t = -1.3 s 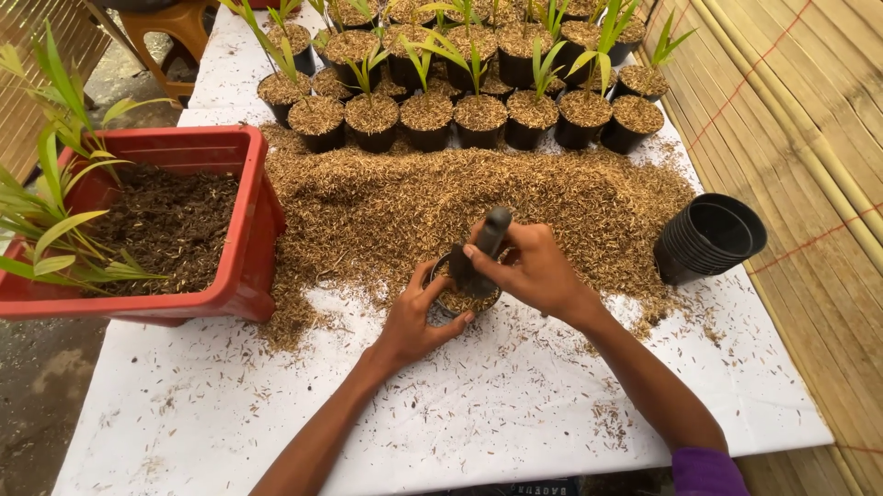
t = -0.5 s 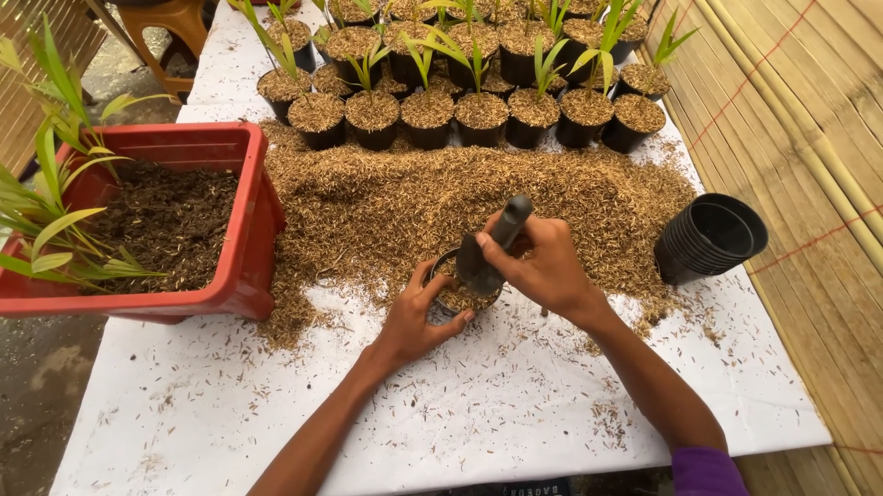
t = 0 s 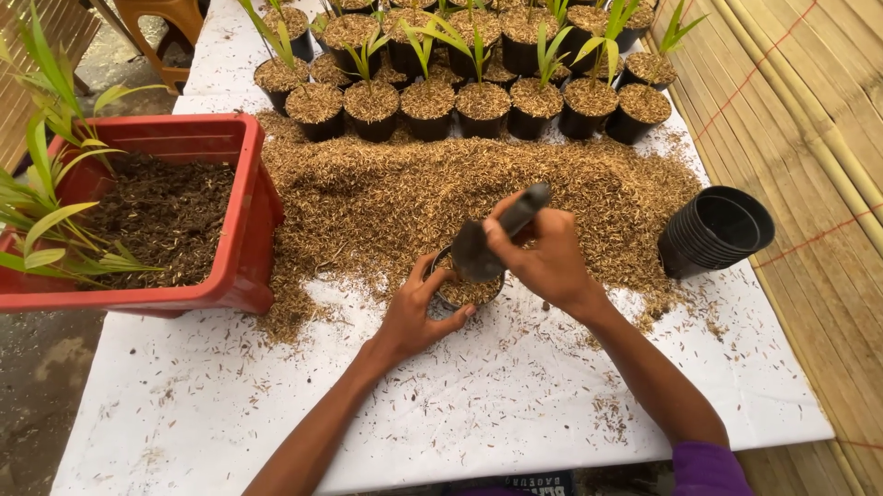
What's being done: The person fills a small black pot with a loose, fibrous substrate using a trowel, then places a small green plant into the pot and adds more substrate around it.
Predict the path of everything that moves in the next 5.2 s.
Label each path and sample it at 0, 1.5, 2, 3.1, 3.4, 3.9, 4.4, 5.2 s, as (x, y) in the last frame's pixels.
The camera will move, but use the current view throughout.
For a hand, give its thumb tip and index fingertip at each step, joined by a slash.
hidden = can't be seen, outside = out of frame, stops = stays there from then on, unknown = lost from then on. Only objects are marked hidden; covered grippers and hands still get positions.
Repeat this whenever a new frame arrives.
left hand: (475, 313)/(457, 287) (472, 311)/(459, 286) (472, 311)/(457, 287) (471, 312)/(460, 286) (471, 311)/(460, 286) (473, 314)/(445, 266) stops
right hand: (486, 228)/(488, 221) (480, 246)/(479, 237) (494, 221)/(496, 213) (498, 219)/(498, 213) (488, 227)/(491, 221) (473, 251)/(474, 243) (482, 236)/(484, 232) (484, 242)/(485, 234)

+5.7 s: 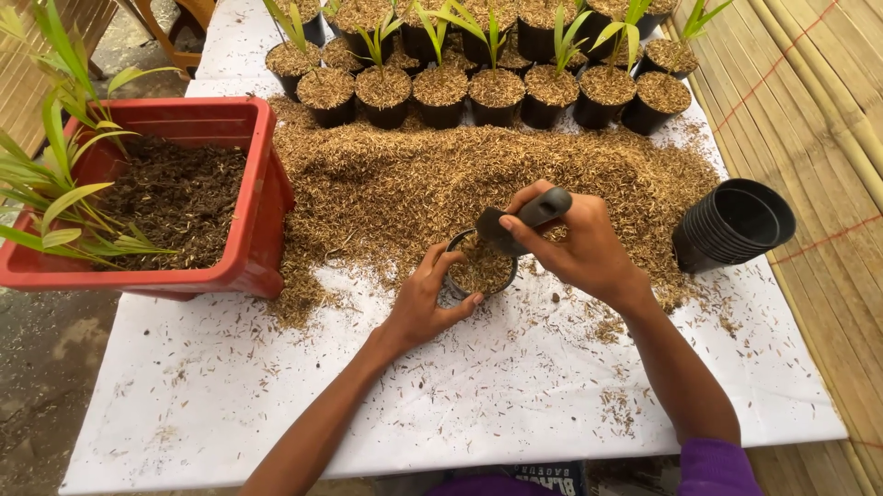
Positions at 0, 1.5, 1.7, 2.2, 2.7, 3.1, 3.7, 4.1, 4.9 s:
dark garden trowel: (517, 223) (521, 228) (517, 231) (539, 211) (552, 175) (543, 178) (545, 183) stops
left hand: (481, 302)/(467, 266) (458, 289)/(459, 235) (456, 288)/(459, 234) (457, 289)/(453, 235) (478, 302)/(464, 262) (475, 303)/(463, 262) (361, 229)/(357, 222) (194, 134)/(197, 130) (113, 154)/(117, 152)
right hand: (508, 225)/(509, 214) (517, 244)/(507, 235) (518, 248)/(508, 241) (536, 220)/(531, 214) (546, 172)/(553, 157) (546, 156)/(552, 159) (553, 160)/(552, 169) stops

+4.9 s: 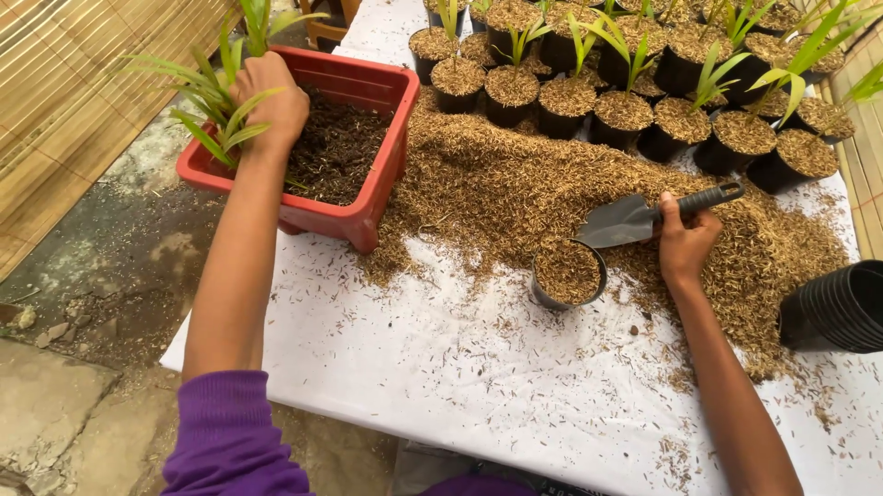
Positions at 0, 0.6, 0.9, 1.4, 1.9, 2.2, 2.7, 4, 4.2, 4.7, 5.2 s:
dark garden trowel: (648, 216) (648, 216) (651, 217) (651, 218) (651, 214) (649, 216) (652, 213) (699, 284) (687, 268) (636, 238) (656, 226)
small green seedling: (258, 33) (309, 19) (462, 23) (565, 189) (601, 213) (606, 227) (609, 232) (600, 231) (605, 232) (618, 240) (607, 235)
left hand: (278, 94)/(282, 93) (304, 66)/(305, 51) (469, 98)/(471, 76) (606, 234)/(607, 222) (564, 246)/(583, 242) (566, 262)/(580, 260) (568, 268)/(582, 261) (576, 271)/(567, 269) (580, 268)/(573, 268) (576, 267)/(586, 260) (578, 271)/(582, 265)
right hand: (664, 194)/(664, 209) (665, 195)/(664, 209) (664, 197)/(665, 210) (660, 198)/(658, 210) (663, 199)/(658, 215) (663, 198)/(659, 214) (661, 198)/(662, 201) (759, 284)/(731, 285) (736, 274)/(715, 278) (633, 257)/(621, 244) (703, 240)/(688, 222)

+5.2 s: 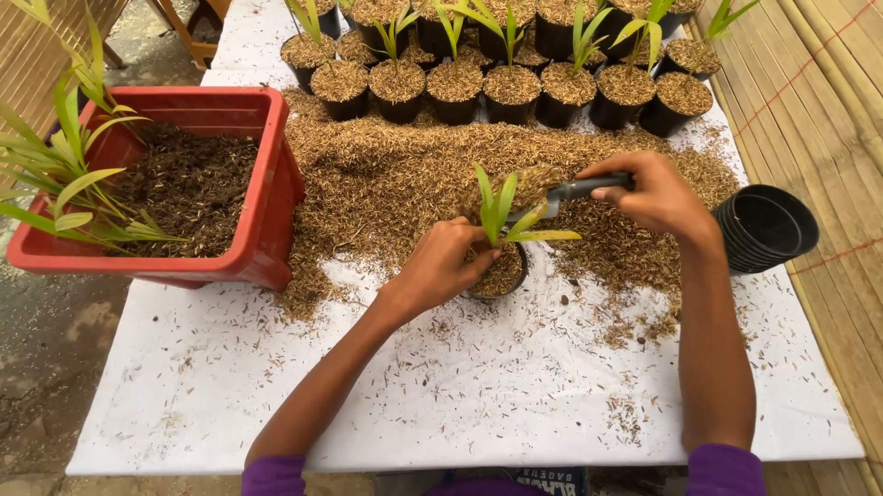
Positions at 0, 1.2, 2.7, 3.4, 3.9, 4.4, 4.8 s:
dark garden trowel: (555, 197) (589, 212) (581, 254) (575, 244) (577, 220) (542, 215) (593, 201)
right hand: (599, 202)/(583, 187) (628, 213)/(615, 217) (627, 238)/(604, 236) (629, 222)/(604, 222) (627, 209)/(601, 207) (579, 215)/(554, 204) (640, 204)/(622, 196)

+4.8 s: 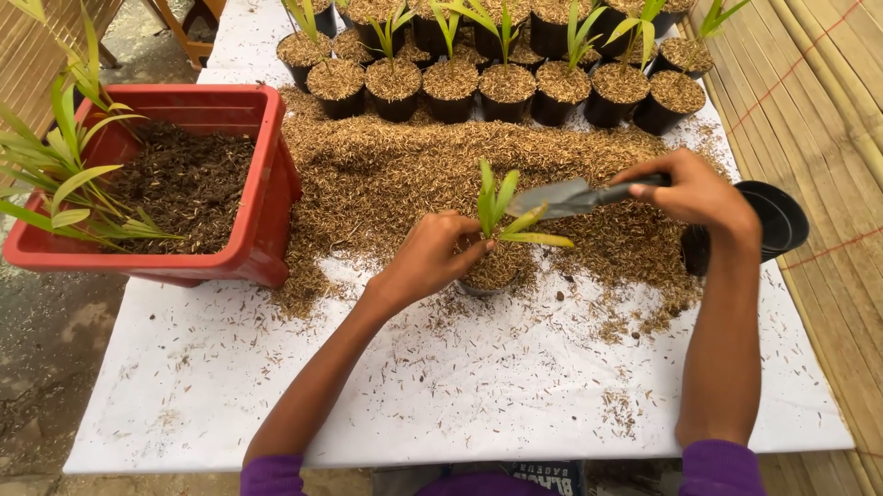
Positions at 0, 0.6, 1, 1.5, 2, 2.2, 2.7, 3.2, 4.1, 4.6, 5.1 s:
dark garden trowel: (588, 197) (538, 206) (573, 200) (602, 241) (572, 248) (569, 254) (563, 246) (568, 225) (529, 207) (528, 212) (562, 227)
small green seedling: (499, 216) (500, 216) (500, 216) (490, 216) (482, 219) (475, 224) (479, 222) (479, 222) (477, 225) (476, 225) (470, 227)
left hand: (483, 253)/(491, 244) (469, 277)/(480, 213) (468, 302)/(483, 228) (474, 303)/(485, 218) (470, 307)/(485, 230) (479, 309)/(483, 235) (462, 310)/(474, 233) (468, 304)/(475, 228) (463, 303)/(485, 214) (461, 305)/(484, 215) (470, 309)/(481, 237)
right hand: (634, 200)/(616, 192) (558, 207)/(543, 202) (613, 195)/(592, 188) (650, 222)/(622, 216) (613, 232)/(590, 232) (612, 235)/(587, 235) (610, 224)/(585, 224) (610, 209)/(591, 204) (566, 202)/(545, 190) (565, 209)/(544, 199) (604, 213)/(582, 208)

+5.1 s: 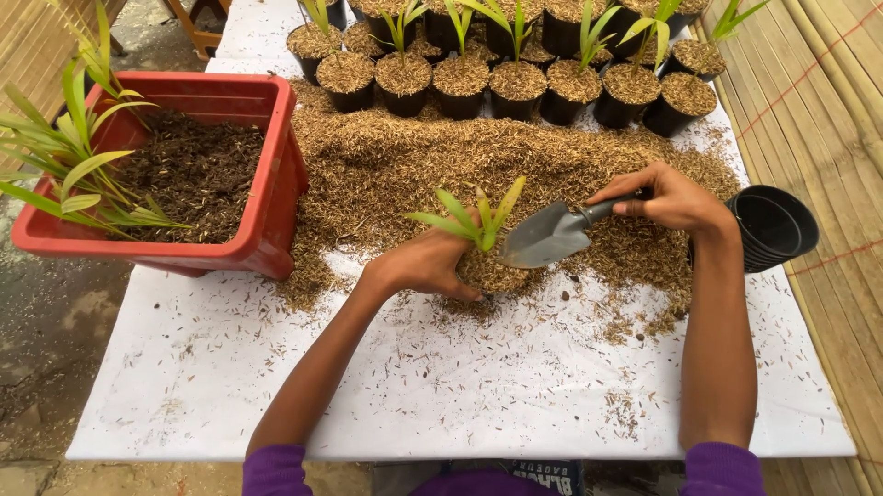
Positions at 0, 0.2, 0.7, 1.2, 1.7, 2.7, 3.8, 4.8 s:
dark garden trowel: (571, 226) (564, 233) (557, 237) (556, 240) (560, 239) (564, 236) (584, 216) (584, 191)
small green seedling: (480, 223) (474, 231) (467, 243) (481, 252) (490, 255) (512, 233) (506, 223) (501, 224)
left hand: (478, 305)/(490, 233) (484, 305)/(498, 217) (485, 319)/(503, 213) (477, 300)/(505, 217) (475, 306)/(508, 210) (483, 324)/(500, 197) (472, 261)/(481, 209) (467, 259)/(486, 235)
right hand: (614, 213)/(592, 207) (605, 216)/(581, 211) (594, 217)/(571, 213) (592, 220)/(569, 216) (596, 220)/(572, 218) (596, 220)/(570, 216) (625, 205)/(606, 200) (627, 191)/(605, 180)

